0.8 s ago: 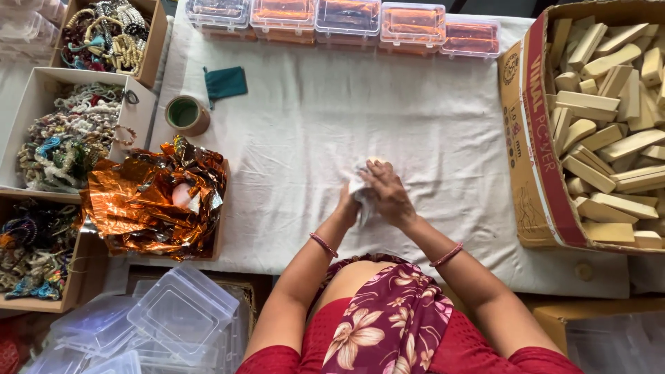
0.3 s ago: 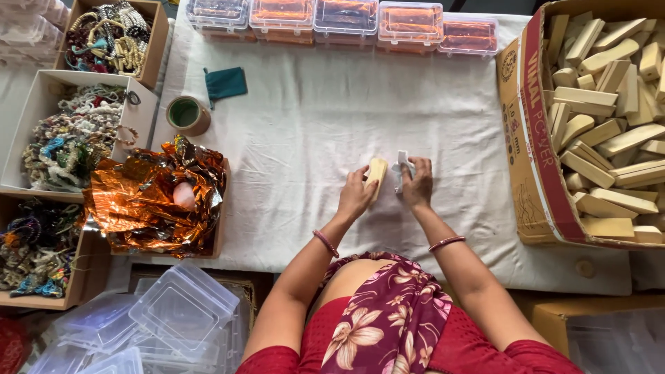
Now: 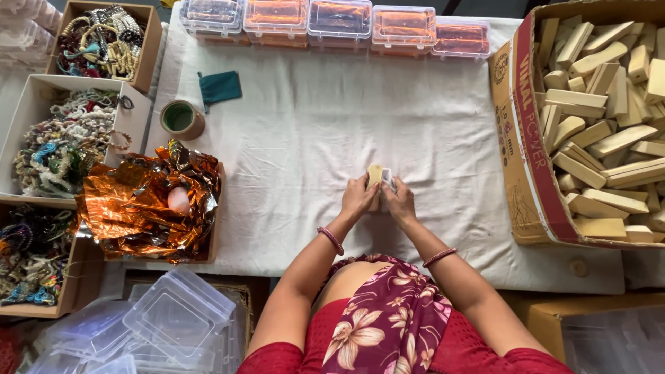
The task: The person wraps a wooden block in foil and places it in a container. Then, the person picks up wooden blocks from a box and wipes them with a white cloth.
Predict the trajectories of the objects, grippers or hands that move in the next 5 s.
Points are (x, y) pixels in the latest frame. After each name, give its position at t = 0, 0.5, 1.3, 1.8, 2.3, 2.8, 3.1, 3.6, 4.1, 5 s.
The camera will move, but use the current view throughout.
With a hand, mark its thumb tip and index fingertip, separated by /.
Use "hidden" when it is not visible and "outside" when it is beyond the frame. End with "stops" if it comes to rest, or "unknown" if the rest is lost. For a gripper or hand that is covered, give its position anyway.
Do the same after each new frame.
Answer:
pale wooden blocks: (374, 182) (368, 178) (360, 205) (360, 201) (364, 190) (365, 192) (367, 201) (358, 189) stops
small white cloth: (388, 182) (381, 186) (369, 187) (367, 184) (346, 202) (360, 183) (382, 170) (374, 174) (369, 173) (376, 171)
left hand: (377, 184)/(369, 173) (368, 180)/(360, 169) (356, 186)/(368, 189) (354, 186)/(364, 182) (353, 193)/(360, 187) (353, 184)/(366, 186) (365, 190)/(366, 179) (364, 200)/(345, 168) (358, 202)/(341, 170) (363, 205)/(338, 171)
right hand: (383, 183)/(387, 178) (375, 183)/(373, 178) (361, 187)/(365, 166) (361, 172)/(367, 162) (339, 216)/(335, 193) (344, 208)/(344, 189) (381, 160)/(379, 163) (363, 190)/(358, 173) (352, 194)/(356, 168) (357, 201)/(359, 174)

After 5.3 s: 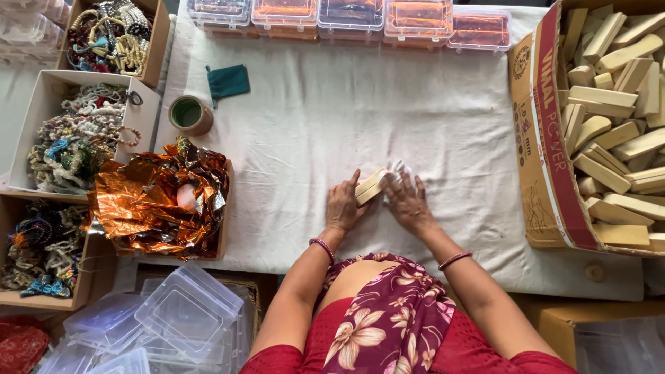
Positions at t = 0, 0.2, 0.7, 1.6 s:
small white cloth: (398, 176) (395, 170) (374, 168) (379, 173)
left hand: (373, 202)/(356, 168) (384, 193)/(382, 167) (358, 170)/(366, 172) (356, 172)/(367, 174)
right hand: (383, 207)/(379, 182) (401, 181)/(390, 165) (363, 182)/(362, 159) (379, 187)/(367, 173)

